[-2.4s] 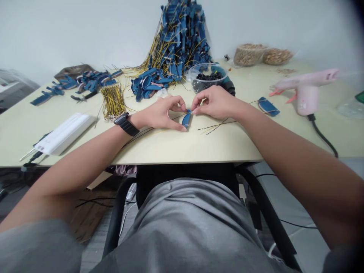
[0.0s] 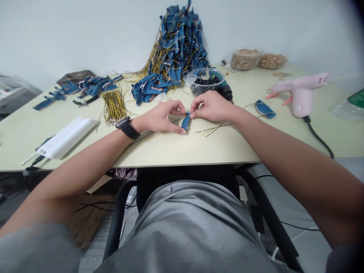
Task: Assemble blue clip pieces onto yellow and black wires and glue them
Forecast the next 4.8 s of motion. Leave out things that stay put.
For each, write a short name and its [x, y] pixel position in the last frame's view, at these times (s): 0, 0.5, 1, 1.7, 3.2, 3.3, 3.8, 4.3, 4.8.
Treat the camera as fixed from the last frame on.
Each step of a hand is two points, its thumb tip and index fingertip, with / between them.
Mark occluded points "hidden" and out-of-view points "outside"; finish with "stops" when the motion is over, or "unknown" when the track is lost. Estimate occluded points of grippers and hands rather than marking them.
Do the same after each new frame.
left hand: [186, 137]/[183, 115] [185, 137]/[183, 115] [187, 137]/[183, 115] [187, 137]/[183, 115] [196, 111]/[190, 105] [194, 105]/[190, 106] [131, 79]/[127, 83] [114, 86]/[125, 88] [112, 85]/[116, 87]
right hand: [191, 118]/[191, 116] [190, 118]/[192, 115] [192, 117]/[193, 115] [193, 115]/[194, 113] [177, 104]/[194, 104] [179, 102]/[194, 104] [201, 89]/[199, 86] [206, 91]/[211, 98] [210, 97]/[211, 101]

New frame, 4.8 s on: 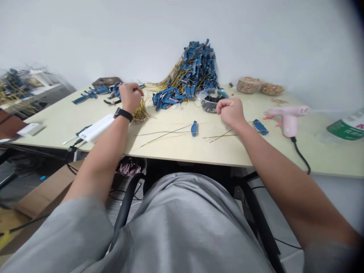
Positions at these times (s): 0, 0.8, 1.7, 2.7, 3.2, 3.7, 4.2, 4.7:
left hand: [140, 93]/[143, 95] [141, 94]/[146, 96] [143, 90]/[154, 91] [156, 101]/[162, 106] [154, 102]/[159, 101] unknown
right hand: [217, 112]/[217, 115] [215, 110]/[217, 115] [218, 115]/[216, 117] [223, 123]/[215, 123] [217, 118]/[213, 121] [212, 117]/[207, 121] [218, 110]/[215, 113] [210, 107]/[210, 110]

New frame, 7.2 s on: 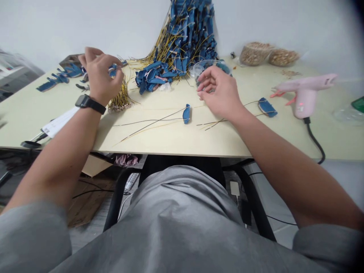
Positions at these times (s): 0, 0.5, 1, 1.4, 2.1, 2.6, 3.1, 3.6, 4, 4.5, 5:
left hand: [128, 70]/[124, 69] [178, 89]/[171, 91] [191, 127]/[186, 106] [192, 131]/[186, 110] stops
right hand: [188, 96]/[199, 86] [194, 98]/[199, 87] [194, 105]/[195, 100] [193, 108]/[194, 102] [190, 111]/[192, 103] stops

